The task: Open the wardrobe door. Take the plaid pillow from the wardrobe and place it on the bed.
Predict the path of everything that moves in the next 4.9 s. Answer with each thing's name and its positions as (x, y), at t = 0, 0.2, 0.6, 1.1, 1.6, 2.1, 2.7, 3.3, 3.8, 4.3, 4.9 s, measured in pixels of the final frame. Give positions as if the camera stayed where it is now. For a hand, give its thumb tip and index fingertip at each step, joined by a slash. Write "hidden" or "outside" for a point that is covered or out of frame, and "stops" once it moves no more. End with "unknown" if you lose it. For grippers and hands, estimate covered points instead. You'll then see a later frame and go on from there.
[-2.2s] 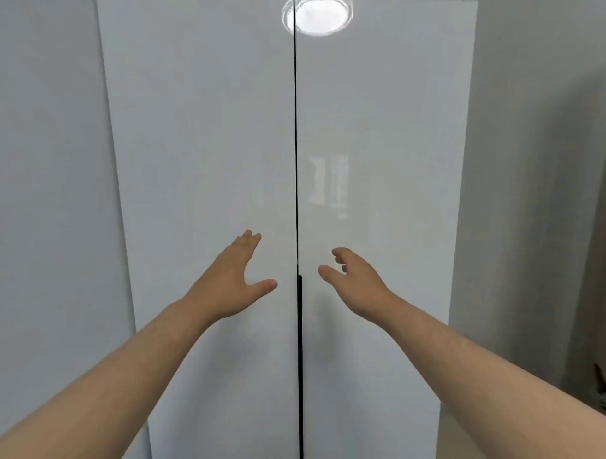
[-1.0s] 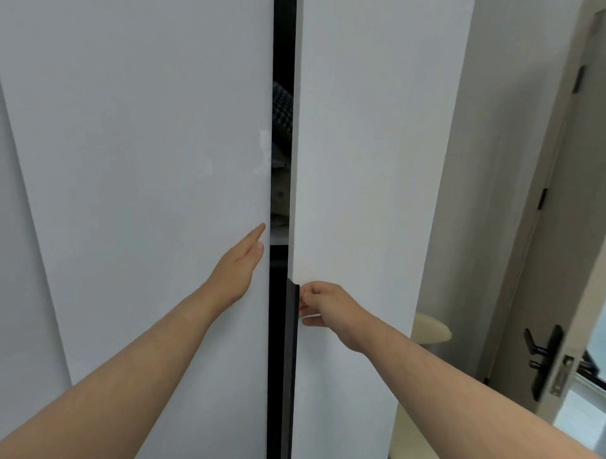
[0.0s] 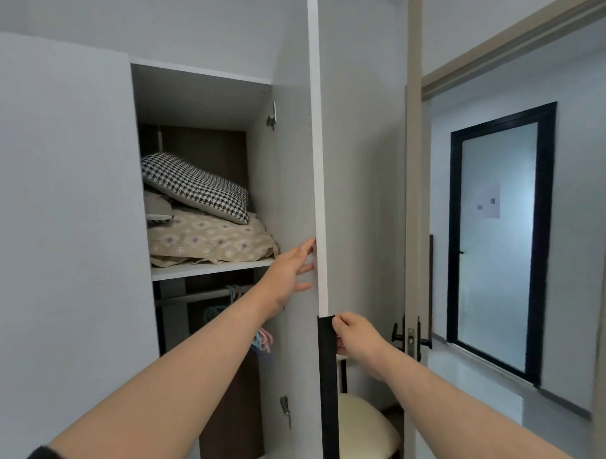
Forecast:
white wardrobe door with black handle: (299, 284) (313, 288) (312, 293) (341, 199) stops
plain white wardrobe door: (71, 284) (71, 284) (71, 284) (71, 284) (71, 284) (54, 274) (42, 255) outside outside outside outside
left hand: (305, 244)/(314, 236) (342, 240)/(349, 235) (344, 247)/(343, 232) (232, 225)/(215, 187) (133, 271)/(112, 236) (156, 259)/(130, 228) (122, 269)/(81, 225) (2, 302)/outside outside outside outside
right hand: (335, 322)/(329, 335) (367, 314)/(359, 324) (361, 306)/(355, 310) (298, 246)/(312, 207) (189, 278)/(195, 247) (179, 297)/(183, 274) (165, 228)/(165, 211) (29, 177)/(6, 164) outside outside outside

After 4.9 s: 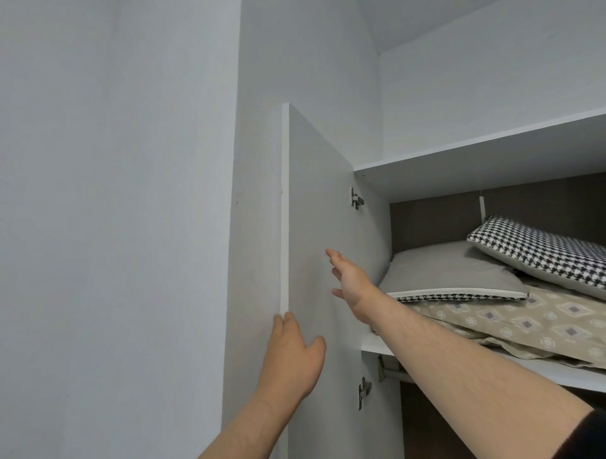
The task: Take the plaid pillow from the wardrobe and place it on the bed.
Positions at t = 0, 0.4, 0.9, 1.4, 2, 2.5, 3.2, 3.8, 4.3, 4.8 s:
plain white wardrobe door: (325, 331) (326, 297) (326, 297) (326, 297) (326, 297) (326, 297) (326, 297) (326, 297) (326, 297) hidden
black and white houndstooth pillow: (554, 252) (554, 252) (554, 252) (554, 252) (556, 261) (547, 270) (556, 258) (602, 353) outside hidden
left hand: (317, 339)/(295, 318) (398, 282)/(378, 255) (529, 262)/(506, 236) (525, 243)/(509, 225) (526, 238)/(479, 232) (515, 260)/(496, 258) (498, 251)/(480, 257) (504, 340)/(480, 330) (489, 408)/(475, 417) outside
right hand: (333, 253)/(327, 249) (486, 256)/(477, 243) outside (596, 257)/(599, 245) outside (600, 283)/outside outside outside outside unknown

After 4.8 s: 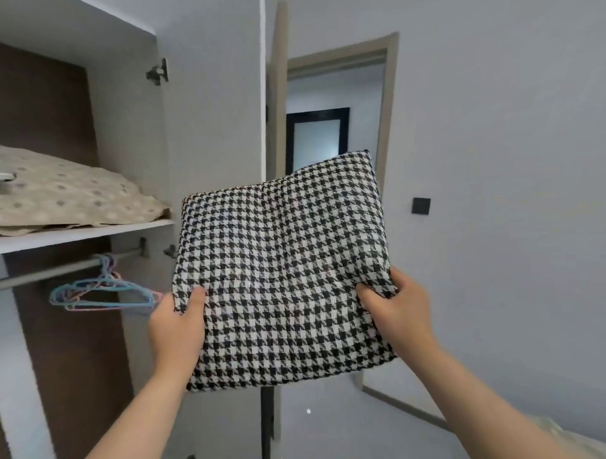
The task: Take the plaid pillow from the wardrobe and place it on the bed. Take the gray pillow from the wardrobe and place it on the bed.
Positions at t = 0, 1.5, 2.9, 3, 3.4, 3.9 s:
black and white houndstooth pillow: (282, 279) outside outside outside stops
left hand: (199, 286)/(199, 301) outside outside outside outside outside

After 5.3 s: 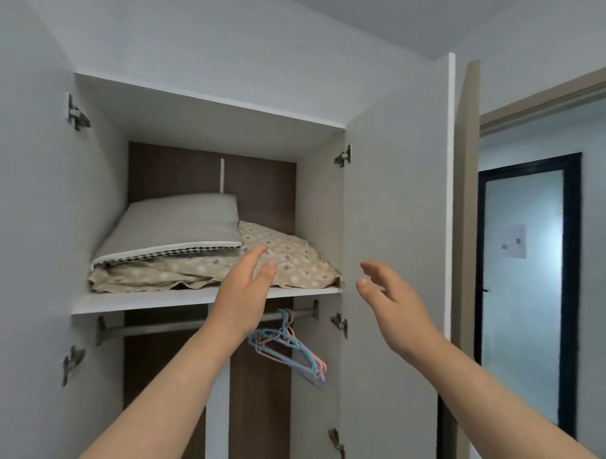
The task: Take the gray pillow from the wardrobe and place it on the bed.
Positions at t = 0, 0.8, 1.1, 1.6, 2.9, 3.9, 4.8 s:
gray pillow with white zipper: (175, 227) (175, 227) (175, 227) (178, 225) (187, 223) (267, 272) outside
left hand: (274, 256)/(269, 239) (160, 228)/(154, 217) (157, 230)/(146, 223) (135, 225)/(118, 229) (150, 211)/(133, 220) (222, 257)/(193, 264) (535, 359)/(468, 353)
right hand: (359, 276)/(360, 258) (236, 232)/(236, 222) (224, 233)/(225, 227) (204, 224)/(213, 218) (213, 218)/(230, 214) (307, 271)/(330, 261) outside

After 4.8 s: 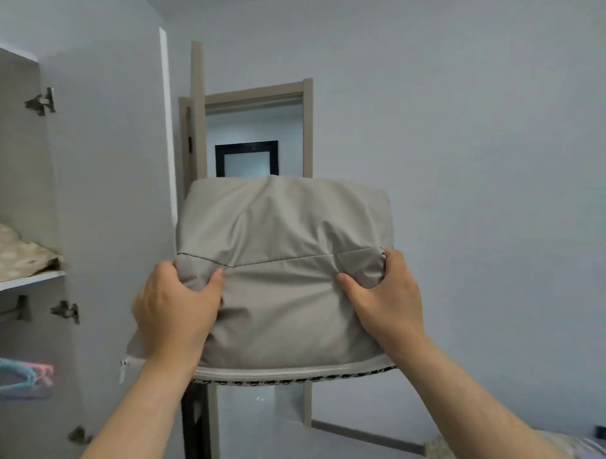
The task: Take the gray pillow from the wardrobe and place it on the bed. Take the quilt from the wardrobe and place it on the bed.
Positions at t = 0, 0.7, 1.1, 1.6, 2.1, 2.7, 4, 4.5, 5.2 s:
gray pillow with white zipper: (279, 279) outside outside outside outside outside outside hidden hidden
left hand: (221, 270)/(184, 280) (573, 320)/(532, 315) outside outside outside outside outside (429, 291)/(429, 286) (92, 337)/(92, 326)
right hand: (338, 274)/(367, 260) outside outside outside outside outside outside (488, 295)/(489, 284) (196, 309)/(198, 293)

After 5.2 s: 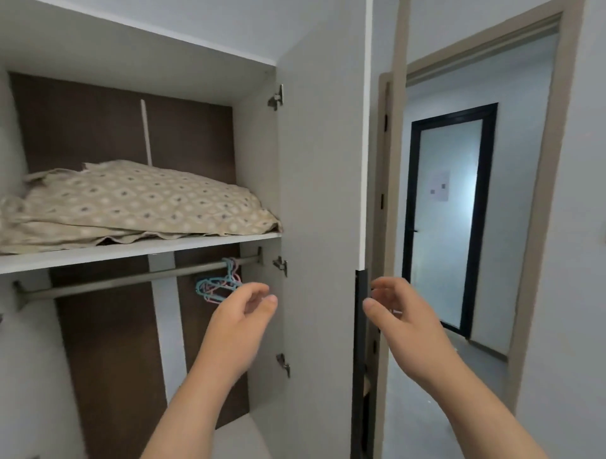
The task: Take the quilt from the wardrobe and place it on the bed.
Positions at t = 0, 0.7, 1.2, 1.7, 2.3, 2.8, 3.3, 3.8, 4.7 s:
beige diamond-patterned quilt: (147, 203) (147, 203) (147, 203) (147, 203) (174, 206) (175, 206) (165, 189) (175, 227) (176, 289)
left hand: (273, 296)/(275, 287) (159, 282)/(161, 272) (151, 237)/(149, 230) (141, 177)/(130, 174) (148, 179)/(111, 187) (138, 188)/(120, 190) (116, 164)/(102, 168) (106, 203)/(90, 211) (95, 256)/(83, 264)
right hand: (365, 298)/(369, 280) (253, 274)/(256, 262) (222, 232)/(225, 224) (201, 186)/(215, 184) (207, 191)/(227, 206) (210, 198)/(222, 203) (206, 174)/(219, 179) (223, 199)/(241, 204) (250, 246)/(276, 248)

